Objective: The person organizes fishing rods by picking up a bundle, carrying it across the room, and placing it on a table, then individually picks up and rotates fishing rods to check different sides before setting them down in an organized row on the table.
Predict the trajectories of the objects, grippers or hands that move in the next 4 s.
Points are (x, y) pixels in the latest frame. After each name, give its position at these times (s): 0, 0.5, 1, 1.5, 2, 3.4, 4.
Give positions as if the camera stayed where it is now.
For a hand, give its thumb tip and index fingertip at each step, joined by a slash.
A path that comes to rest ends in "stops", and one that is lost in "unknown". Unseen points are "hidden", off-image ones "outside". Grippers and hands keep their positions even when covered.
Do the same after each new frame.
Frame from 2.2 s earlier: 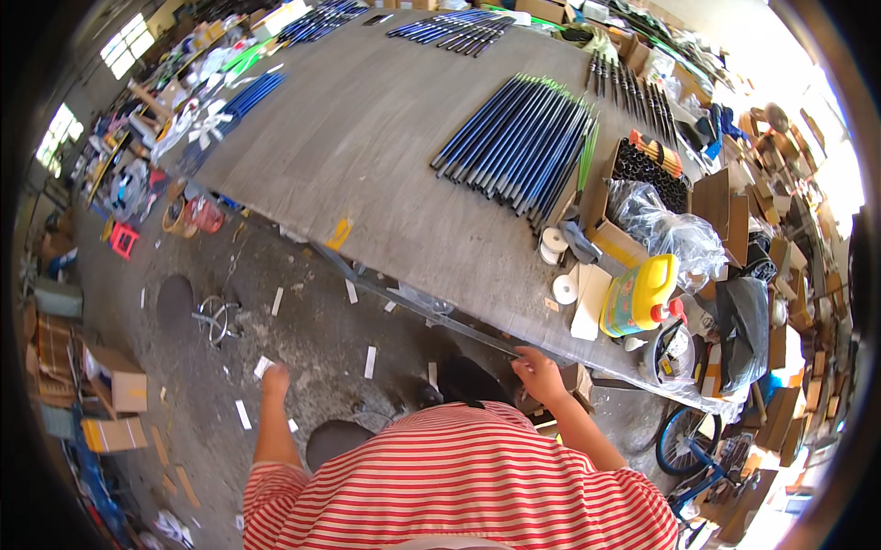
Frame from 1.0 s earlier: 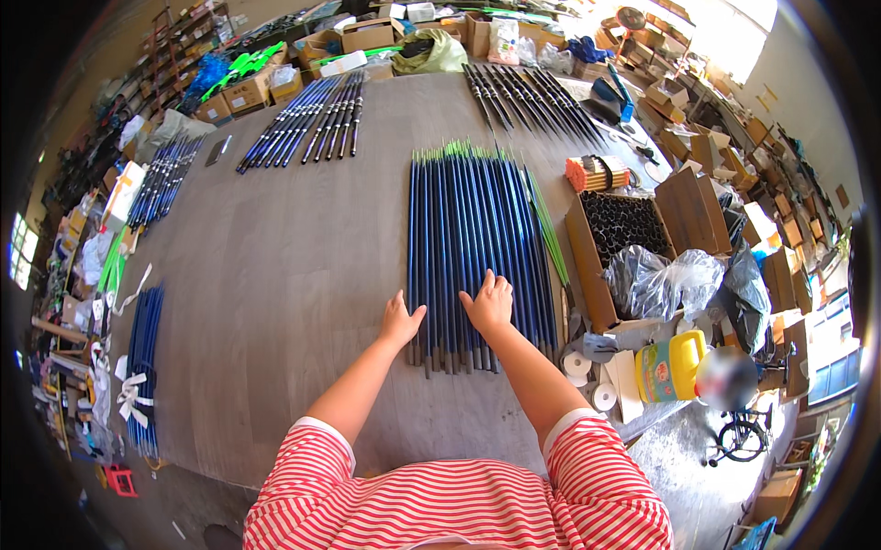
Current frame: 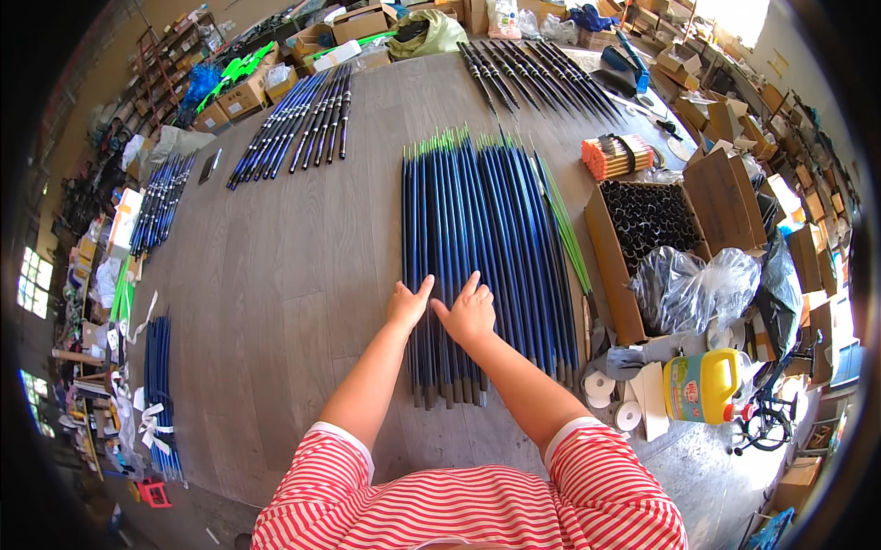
bundle of blue rod sections with green tips: (440, 264) (438, 262) (439, 265) (438, 268) (440, 273) (506, 314) (727, 466)
left hand: (432, 276)/(399, 285) (426, 277)/(406, 292) (428, 287)/(422, 290) (424, 290)/(423, 291) (433, 310)/(430, 293) (487, 451)/(465, 402) outside/(663, 522)
right hand: (436, 304)/(482, 274) (448, 287)/(489, 273) (444, 293)/(477, 286) (445, 293)/(466, 291) (445, 315)/(454, 298) (488, 464)/(521, 401) outside/(683, 525)

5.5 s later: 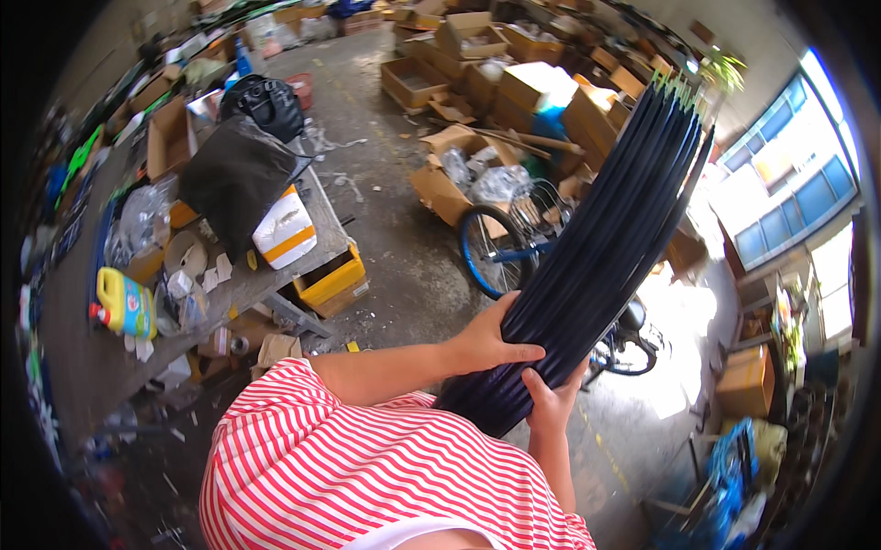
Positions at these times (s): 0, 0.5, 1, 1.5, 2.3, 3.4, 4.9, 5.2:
bundle of blue rod sections with green tips: (599, 261) (474, 86) (412, 20) outside outside outside (139, 63) (115, 90)
left hand: (539, 354)/(535, 297) (472, 150)/(451, 135) (416, 57)/(400, 56) (360, 19)/(347, 23) outside outside (158, 55)/(151, 66) (134, 79)/(129, 90)
right hand: (525, 370)/(574, 333) (468, 165)/(490, 142) (414, 63)/(430, 53) (359, 22)/(367, 17) outside outside (161, 57)/(152, 63) (136, 80)/(128, 88)

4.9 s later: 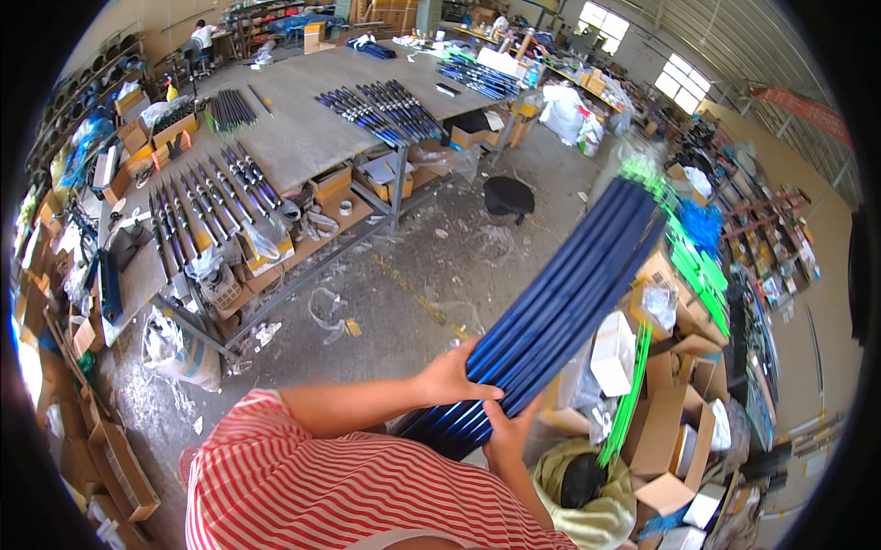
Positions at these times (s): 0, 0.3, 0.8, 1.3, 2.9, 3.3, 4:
bundle of blue rod sections with green tips: (564, 302) (514, 178) (517, 110) (484, 75) (452, 82) stops
left hand: (498, 395)/(488, 342) (492, 258)/(476, 237) (507, 149)/(496, 144) (488, 101)/(474, 100) (460, 91)/(446, 99) (452, 92)/(434, 102) (450, 100)/(436, 98)
right hand: (485, 403)/(529, 373) (486, 267)/(510, 247) (504, 159)/(519, 151) (487, 104)/(490, 100) (465, 89)/(459, 89) (457, 90)/(451, 89) (466, 98)/(464, 95)

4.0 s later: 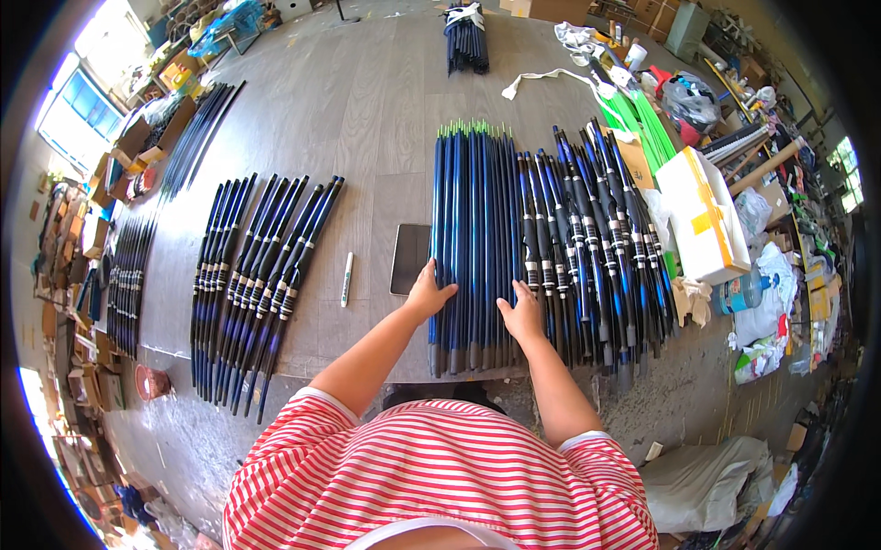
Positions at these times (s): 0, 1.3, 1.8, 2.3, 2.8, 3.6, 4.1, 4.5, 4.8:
left hand: (451, 288)/(430, 258) (403, 308)/(386, 277) (428, 280)/(396, 248) (426, 259)/(392, 243) (376, 341)/(370, 318) (373, 343)/(371, 322) (376, 343)/(371, 321) stops
right hand: (500, 299)/(516, 280) (523, 379)/(528, 366) (525, 441)/(530, 439) (521, 448)/(524, 453) (521, 418)/(524, 419) (332, 488)/(305, 461) (393, 501)/(370, 473) (456, 536)/(435, 505) (511, 519)/(490, 488)

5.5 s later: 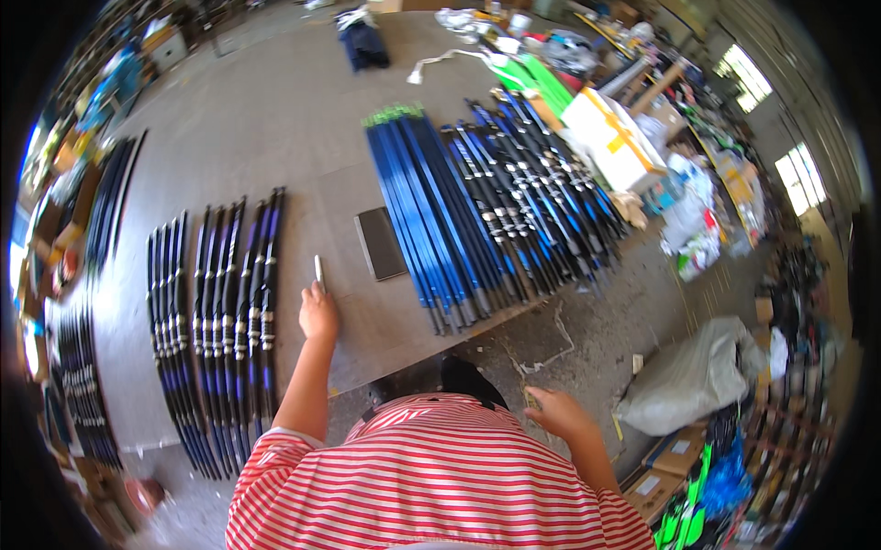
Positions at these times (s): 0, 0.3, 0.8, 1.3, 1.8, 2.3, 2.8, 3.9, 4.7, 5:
white marker pen: (319, 278) (387, 306) (404, 305) stops
black and blue rod handle section with reel seat: hidden hidden (543, 184) (522, 171) (450, 178) (296, 208) (276, 185) (59, 343) (53, 354) (46, 323)
single blue rod section with green tip: hidden hidden hidden hidden hidden hidden hidden (346, 217) (281, 331) (283, 325)
left hand: (333, 297)/(316, 284) (389, 327)/(373, 303) (386, 342)/(362, 326) (376, 405)/(355, 395) (333, 351)/(324, 335) (388, 340)/(391, 315) (373, 312)/(367, 300) (169, 319)/(146, 316) (100, 326)/(99, 327) (113, 309)/(111, 309)
right hand: (528, 411)/(532, 389) (531, 382)/(534, 368) (559, 265)/(559, 258) (538, 232)/(539, 212) (503, 269)/(497, 271) (393, 320)/(381, 315) (379, 325)/(378, 307) (490, 309)/(485, 306) (496, 337)/(496, 336) (497, 341)/(497, 336)

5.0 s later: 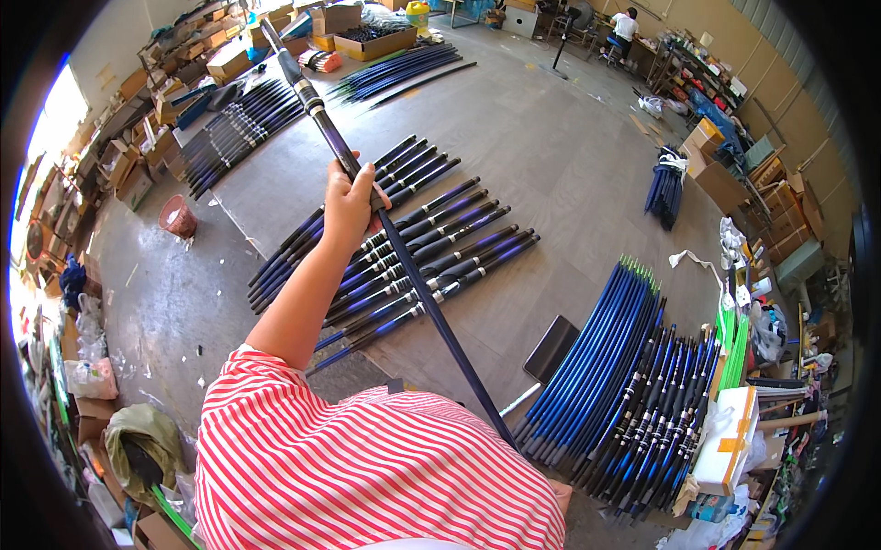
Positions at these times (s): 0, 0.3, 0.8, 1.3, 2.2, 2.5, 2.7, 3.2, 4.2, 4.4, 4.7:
black and blue rod handle section with reel seat: (301, 85) (303, 86) (317, 70) (387, 86) (508, 358) (521, 368) (529, 384) (619, 414) (661, 465) (670, 457) (669, 424)
single blue rod section with green tip: (432, 309) (430, 306) (433, 301) (490, 354) (423, 194) (437, 216) (439, 230) (481, 309) (514, 364) (513, 374) (517, 395)
left hand: (368, 161)/(360, 155) (369, 167)/(363, 160) (385, 174)/(376, 162) (487, 294)/(478, 248) (406, 180)/(440, 194) (450, 232)/(474, 235) (452, 253)/(469, 256) (501, 319)/(511, 318) (508, 382)/(527, 380) (464, 316)/(489, 332) (515, 375)/(511, 394)
right hand: (532, 483)/(535, 479) (532, 483)/(534, 480) (534, 487)/(534, 485) (557, 466)/(534, 455) (569, 485)/(567, 474) (586, 494)/(586, 484) (595, 500)/(594, 492) (707, 495)/(715, 465) (573, 411)/(589, 407) (573, 411)/(588, 408) (547, 402)/(560, 398)

